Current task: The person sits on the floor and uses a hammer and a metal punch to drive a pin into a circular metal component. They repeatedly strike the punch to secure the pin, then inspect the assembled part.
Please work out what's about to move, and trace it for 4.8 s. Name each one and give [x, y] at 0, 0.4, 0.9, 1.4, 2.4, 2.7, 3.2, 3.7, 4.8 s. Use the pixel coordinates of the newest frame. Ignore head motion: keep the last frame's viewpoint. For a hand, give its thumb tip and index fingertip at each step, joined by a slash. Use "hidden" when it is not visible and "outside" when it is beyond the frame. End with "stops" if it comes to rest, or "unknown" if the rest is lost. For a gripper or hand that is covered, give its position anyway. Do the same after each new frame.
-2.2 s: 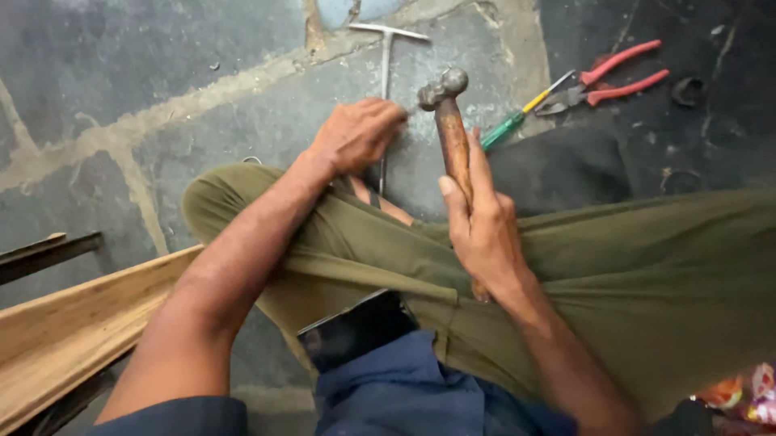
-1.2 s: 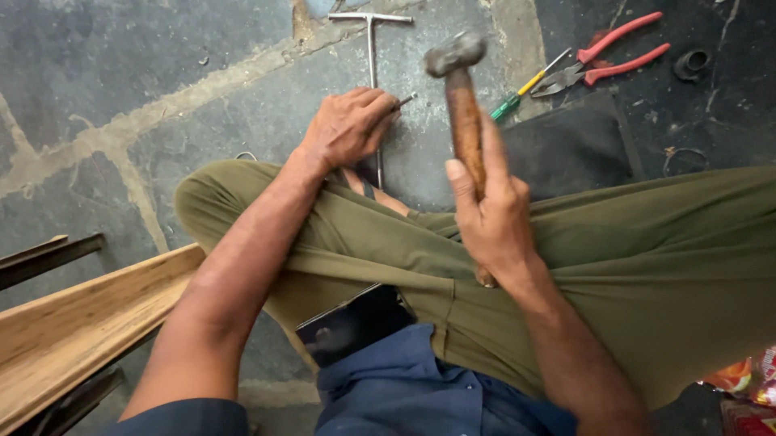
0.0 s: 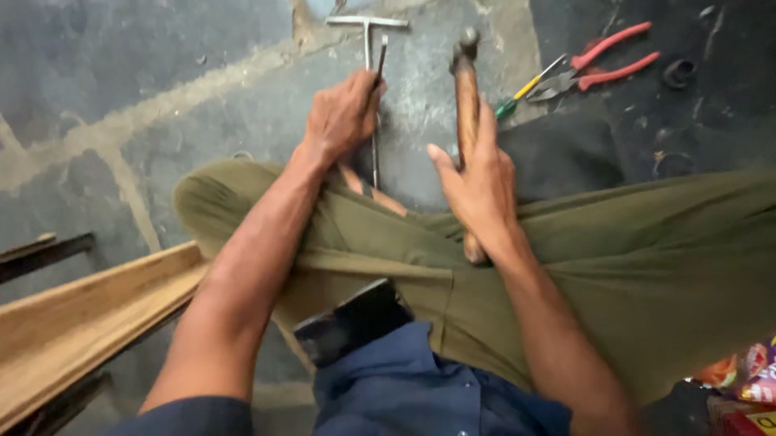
ball-peen hammer with wooden handle: [468, 121] [375, 94] [413, 117] [543, 138] [459, 186] [402, 167] [473, 166] [452, 145] [430, 152]
thin metal punch: [381, 65] [363, 52] [388, 80] [395, 98] [388, 109] [391, 114] [394, 110] [404, 105] [404, 107]
left hand: [382, 88]/[376, 82] [371, 69]/[364, 60] [388, 100]/[385, 90] [388, 118]/[391, 105] [386, 123]/[388, 110] [387, 129]/[390, 116] [392, 123]/[394, 111] [395, 120]/[393, 111] [383, 125]/[394, 110]
right hand: [429, 148]/[484, 88] [371, 162]/[407, 78] [402, 150]/[423, 73] [523, 124]/[573, 53] [472, 190]/[532, 122] [444, 170]/[482, 107] [457, 171]/[493, 112] [449, 173]/[485, 117] [442, 166]/[467, 114]

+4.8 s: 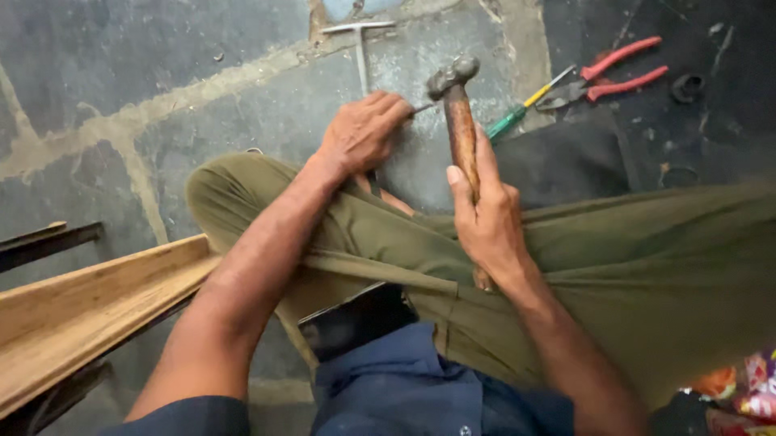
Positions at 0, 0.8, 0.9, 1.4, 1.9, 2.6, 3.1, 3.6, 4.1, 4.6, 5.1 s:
ball-peen hammer with wooden handle: [463, 145] [450, 114] [423, 110] [419, 105] [419, 105] [419, 105] [448, 101] [461, 104] [346, 102] [315, 77] [398, 106]
thin metal punch: [417, 110] [365, 54] [344, 48] [349, 59] [396, 69] [418, 86] [434, 98] [425, 94] [418, 97] stops
circular metal component with holes: hidden [373, 113] [373, 104] [373, 106] [406, 114] [417, 125] hidden hidden hidden hidden hidden
T-handle socket wrench: [365, 85] [365, 85] [365, 85] [381, 91] [409, 64] stops
left hand: [395, 127]/[407, 112] [374, 73]/[365, 72] [362, 68]/[358, 65] [368, 75]/[367, 72] [403, 87]/[396, 73] [414, 107]/[414, 93] [426, 115]/[431, 99] [421, 110]/[422, 97] [415, 108]/[413, 95] stops
right hand: [454, 168]/[480, 119] [464, 143]/[461, 81] [439, 139]/[446, 93] [404, 152]/[414, 135] [388, 142]/[410, 94] [410, 150]/[419, 106] [441, 148]/[470, 100] [469, 101]/[486, 94] [447, 161]/[474, 102] [435, 161]/[455, 100] [469, 156]/[508, 104]

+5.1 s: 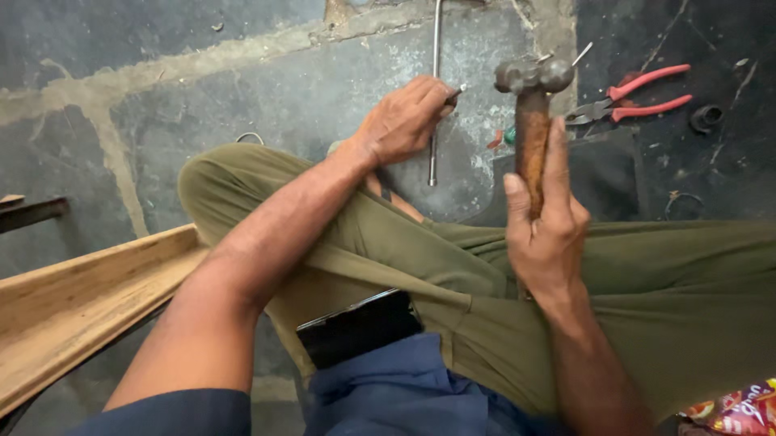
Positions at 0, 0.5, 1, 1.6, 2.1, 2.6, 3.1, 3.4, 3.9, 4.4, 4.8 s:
ball-peen hammer with wooden handle: [531, 151] [529, 165] [546, 174] [558, 168] [653, 201] [533, 173] [500, 163] [636, 164] [558, 146] [514, 144] [485, 144]
thin metal punch: [452, 97] [460, 104] [448, 97] [460, 91] [458, 95] [441, 71] [449, 88] [450, 86] [444, 80] [450, 84] [449, 88]
left hand: [444, 112]/[451, 96] [448, 117]/[452, 103] [443, 107]/[448, 94] [450, 106]/[455, 92] [447, 109]/[448, 99] [437, 91]/[438, 79] [444, 104]/[444, 92] [442, 105]/[442, 94] [441, 98]/[440, 89] [444, 104]/[438, 96] [440, 109]/[442, 101]
right hand: [514, 177]/[564, 127] [507, 186]/[563, 124] [510, 186]/[562, 138] [500, 183]/[547, 129] [559, 204]/[662, 145] [509, 180]/[560, 130] [488, 177]/[528, 123] [559, 183]/[652, 120] [531, 161]/[591, 110] [508, 160]/[559, 98] [498, 152]/[546, 80]

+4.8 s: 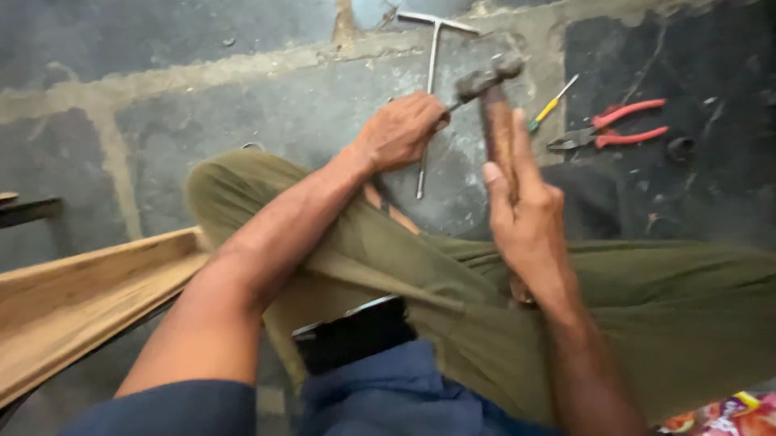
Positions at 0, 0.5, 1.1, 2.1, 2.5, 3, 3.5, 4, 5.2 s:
ball-peen hammer with wooden handle: [501, 151] [546, 164] [483, 169] [487, 179] [531, 166] [520, 173] [514, 172] [516, 177] [468, 198]
thin metal punch: [450, 109] [445, 112] [441, 124] [438, 129] [440, 116] [433, 126] [433, 130] [437, 147] [430, 149]
circular metal component with holes: hidden [397, 115] [397, 122] [392, 121] [393, 122] [391, 125] [392, 123] [389, 128] [385, 130]
left hand: [440, 128]/[443, 120] [442, 131]/[442, 123] [441, 138]/[438, 130] [435, 144]/[434, 138] [436, 137]/[431, 134] [433, 143]/[440, 131] [431, 145]/[429, 133] [424, 157]/[430, 148] [417, 155]/[422, 152]
right hand: [496, 168]/[539, 106] [530, 184]/[578, 134] [473, 191]/[504, 136] [476, 189]/[509, 140] [511, 179]/[553, 134] [500, 188]/[542, 139] [495, 185]/[536, 136] [494, 199]/[543, 150] [457, 224]/[483, 170]

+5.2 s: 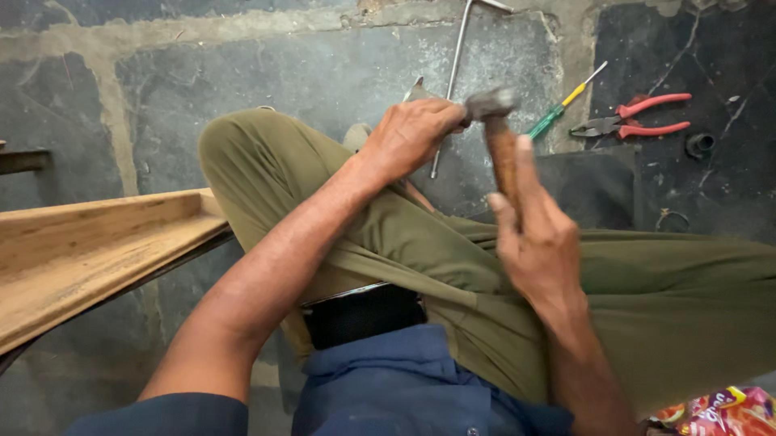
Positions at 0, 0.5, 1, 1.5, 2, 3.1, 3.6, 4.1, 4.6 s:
ball-peen hammer with wooden handle: [506, 170] [533, 174] [563, 163] [549, 146] [530, 117] [525, 125] stops
thin metal punch: [464, 120] [463, 118] [459, 120] [369, 85] [461, 62] [404, 24] [497, 121] [536, 120] [470, 107]
circular metal component with holes: [418, 97] [418, 96] [423, 95] [435, 108] [459, 85] [429, 88] [429, 88] [428, 94] [438, 98]
left hand: [450, 125]/[456, 122] [445, 123]/[455, 118] [439, 130]/[458, 120] [409, 115]/[439, 78] [450, 106]/[472, 60] [420, 41]/[419, 27] [453, 99]/[440, 25] [429, 121]/[435, 63] [430, 108]/[433, 68]
right hand: [497, 193]/[536, 136] [522, 199]/[577, 141] [544, 184]/[605, 141] [543, 143]/[583, 102] [523, 131]/[562, 88] [510, 134]/[556, 87] [491, 132]/[484, 117] [531, 124]/[521, 115] [459, 96]/[454, 83]

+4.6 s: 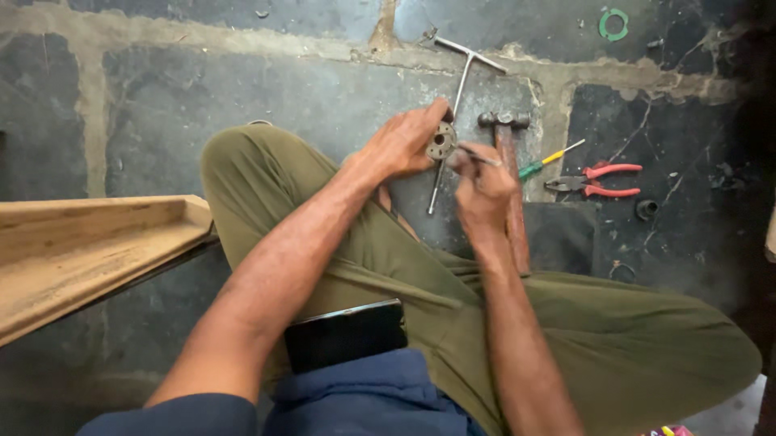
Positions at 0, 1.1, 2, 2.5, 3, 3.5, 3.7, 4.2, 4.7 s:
ball-peen hammer with wooden handle: [510, 179] [510, 179] [506, 165] [599, 215] [553, 211] [556, 209] [657, 260] [537, 211] [541, 214]
thin metal punch: [478, 156] [501, 161] [495, 151] [492, 152] [492, 152] [491, 154] [488, 155] [491, 144] [488, 156]
circular metal component with holes: [440, 140] [454, 164] hidden hidden hidden hidden hidden hidden hidden
left hand: [432, 149]/[441, 114] [463, 191]/[476, 134] [485, 164]/[488, 150] [481, 166]/[485, 157] [479, 164]/[487, 156] [475, 165]/[487, 155] [473, 167]/[483, 158] [478, 161]/[480, 155] [477, 171]/[480, 165]
right hand: [469, 145]/[467, 133] [509, 160]/[510, 152] [498, 187]/[539, 152] [598, 213]/[640, 183] [554, 214]/[613, 190] [546, 220]/[613, 191] [604, 237]/[646, 212] [534, 210]/[583, 179] [540, 212]/[590, 178]

